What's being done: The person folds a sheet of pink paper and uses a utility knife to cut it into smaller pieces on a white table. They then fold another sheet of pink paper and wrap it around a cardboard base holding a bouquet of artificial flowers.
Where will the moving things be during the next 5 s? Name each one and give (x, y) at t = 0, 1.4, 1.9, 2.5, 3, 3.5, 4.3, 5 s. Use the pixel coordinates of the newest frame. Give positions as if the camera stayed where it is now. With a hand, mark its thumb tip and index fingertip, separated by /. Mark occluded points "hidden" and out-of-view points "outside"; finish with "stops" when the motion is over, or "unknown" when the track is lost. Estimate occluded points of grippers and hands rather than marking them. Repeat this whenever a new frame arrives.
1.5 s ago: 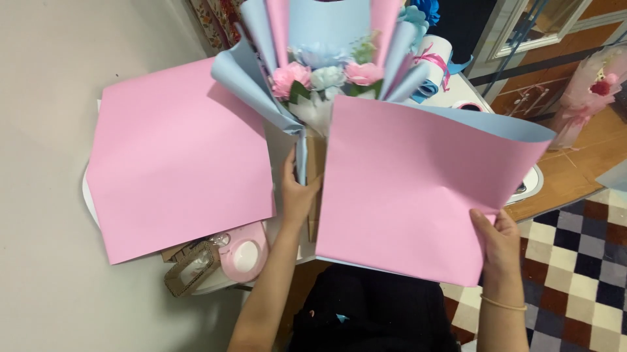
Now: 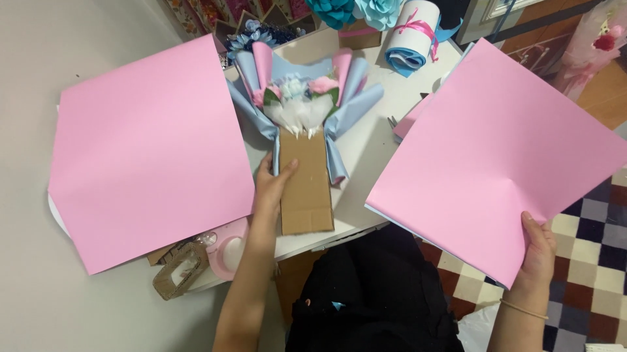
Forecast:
flower bouquet on cardboard base: (302, 127) (268, 110) stops
large folded pink paper sheet: (495, 161) (372, 201) (355, 206) (334, 188) (339, 192) (342, 210) (369, 214) (424, 149)
left hand: (296, 160)/(276, 150) (298, 212)/(302, 202) (285, 221)/(288, 214) (271, 215)/(272, 208) (269, 218)/(269, 209) (276, 223)/(274, 214) (296, 212)/(297, 196) (340, 246)/(345, 229)
right hand: (523, 215)/(530, 212) (453, 211)/(448, 210) (434, 207)/(431, 212) (433, 195)/(427, 197) (417, 227)/(420, 242) (421, 238)/(417, 240) (419, 229)/(415, 223) (440, 207)/(435, 203)

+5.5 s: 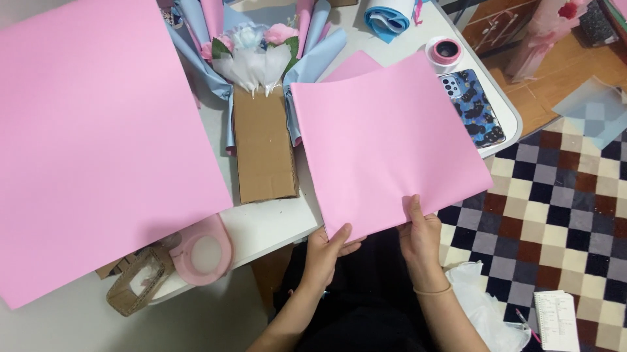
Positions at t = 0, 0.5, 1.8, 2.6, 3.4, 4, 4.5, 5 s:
large folded pink paper sheet: (387, 147) (389, 141) (456, 215) (359, 162) (400, 174) (419, 181) (419, 174) (408, 179)
left hand: (351, 224)/(352, 219) (340, 223)/(340, 214) (348, 215)/(332, 182) (308, 192)/(278, 168) (337, 192)/(328, 159) (377, 169)/(374, 144) (391, 160)/(378, 127) (390, 157)/(386, 130)
right hand: (416, 195)/(407, 199) (514, 190)/(493, 214) (531, 208)/(529, 198) (455, 208)/(443, 183) (444, 217)/(461, 201) (467, 219)/(488, 197) (466, 217)/(486, 200) (458, 221)/(471, 207)

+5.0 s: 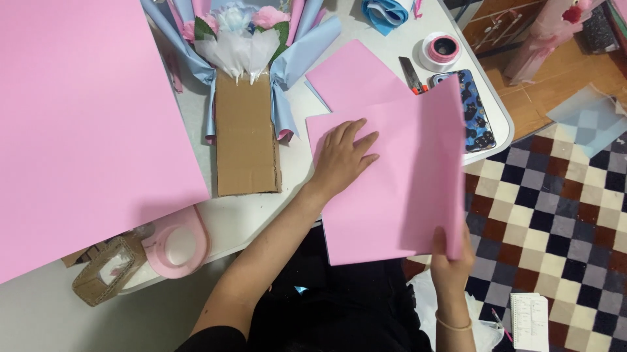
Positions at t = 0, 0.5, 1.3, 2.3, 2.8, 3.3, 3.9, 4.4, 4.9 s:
large folded pink paper sheet: (394, 181) (371, 184) (408, 177) (355, 200) (374, 226) (297, 187) (284, 169) (302, 109) (312, 126)
small folded pink paper sheet: (355, 78) (355, 78) (355, 78) (355, 78) (355, 78) (353, 94) (400, 142) (297, 204) (311, 208)
left hand: (377, 156)/(375, 128) (381, 157)/(380, 125) (317, 219)/(318, 224) (340, 236)/(333, 247) (348, 246)/(347, 236) (283, 216)/(280, 202) (266, 202)/(262, 177) (279, 207)/(288, 184) (296, 213)/(286, 199)
right hand: (440, 227)/(454, 214) (426, 236)/(405, 210) (467, 216)/(481, 201) (364, 277)/(382, 224) (386, 234)/(394, 222) (388, 84)/(399, 69) (430, 148)/(433, 110) (337, 203)/(361, 169) (348, 210)/(363, 177)

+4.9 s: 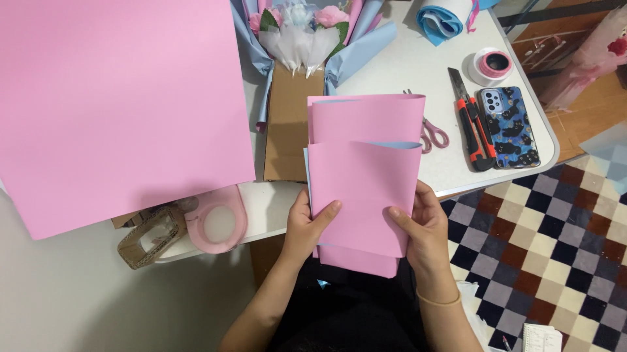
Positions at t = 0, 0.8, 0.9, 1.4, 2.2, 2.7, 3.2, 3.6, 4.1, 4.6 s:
large folded pink paper sheet: (365, 122) (363, 136) (363, 136) (356, 136) (389, 192) (378, 187) (400, 180) (386, 206) (413, 220) (398, 169)
small folded pink paper sheet: (362, 198) (364, 207) (365, 207) (368, 198) (431, 94) stops
left hand: (340, 204)/(330, 190) (343, 205)/(334, 186) (343, 206)/(334, 185) (329, 205)/(326, 182) (321, 201)/(319, 193) (324, 198)/(316, 190) (321, 196)/(321, 188) (306, 202)/(308, 189) (305, 209)/(315, 223) (300, 208)/(303, 220)
right hand: (390, 208)/(406, 178) (414, 197)/(404, 188) (412, 197)/(405, 188) (397, 201)/(413, 188) (493, 124)/(505, 115) (438, 222)/(450, 211) (475, 214)/(478, 201) (462, 217)/(455, 205) (489, 168)/(488, 184) (517, 171)/(452, 140)

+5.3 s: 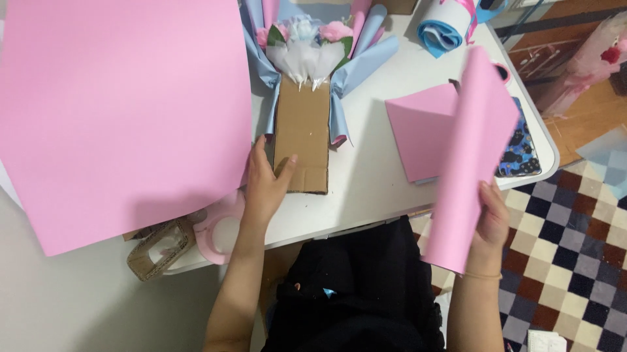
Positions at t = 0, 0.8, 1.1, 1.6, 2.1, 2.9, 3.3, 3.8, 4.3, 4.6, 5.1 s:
flower bouquet on cardboard base: (305, 84) (321, 89) stops
large folded pink paper sheet: (472, 156) (428, 161) (428, 163) (424, 172) (437, 167) (108, 56) (112, 54) (111, 64) (162, 76) (164, 99) (164, 99)
small folded pink paper sheet: (423, 132) (423, 132) (423, 132) (423, 132) (423, 132) (423, 132) (423, 132) (423, 132) (423, 132) (427, 145) (425, 159)
left hand: (294, 159)/(260, 138) (322, 161)/(269, 143) (319, 162)/(271, 144) (335, 186)/(302, 158) (356, 203)/(350, 158) (28, 71)/outside (131, 97)/(70, 66) (157, 110)/(101, 83) (209, 161)/(151, 123) (107, 105)/(36, 80) (311, 200)/(315, 164)
right hand: (475, 181)/(476, 158) (451, 165)/(460, 144) (451, 165)/(461, 145) (470, 172)/(468, 153) (490, 199)/(504, 177) (204, 107)/(220, 75) (391, 151)/(396, 133) (387, 232)/(403, 193) (464, 184)/(498, 166) (457, 174)/(483, 159) (463, 172)/(472, 161)

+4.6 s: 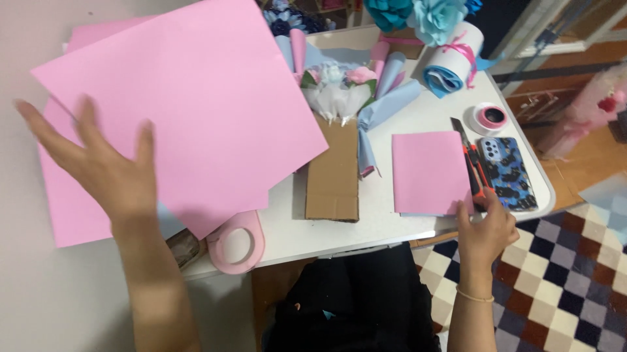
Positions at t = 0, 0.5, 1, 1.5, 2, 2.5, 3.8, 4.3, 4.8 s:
small folded pink paper sheet: (431, 173) (429, 184) (438, 218) (430, 227) (423, 226) (448, 224) (440, 210) (437, 211) (434, 212)
left hand: (156, 121)/(105, 97) (325, 215)/(330, 183) (412, 223)/(406, 210) (402, 229)/(386, 203) (395, 232)/(385, 209) (403, 223)/(393, 212) (381, 212)/(375, 199) (379, 213)/(375, 206) (378, 214)/(375, 205)
right hand: (459, 204)/(484, 191) (465, 202)/(473, 193) (475, 250)/(475, 243) (466, 177)/(478, 159) (434, 164)/(437, 153) (454, 231)/(451, 218) (454, 228)/(449, 228) (452, 228)/(447, 229) (447, 233)/(445, 232)

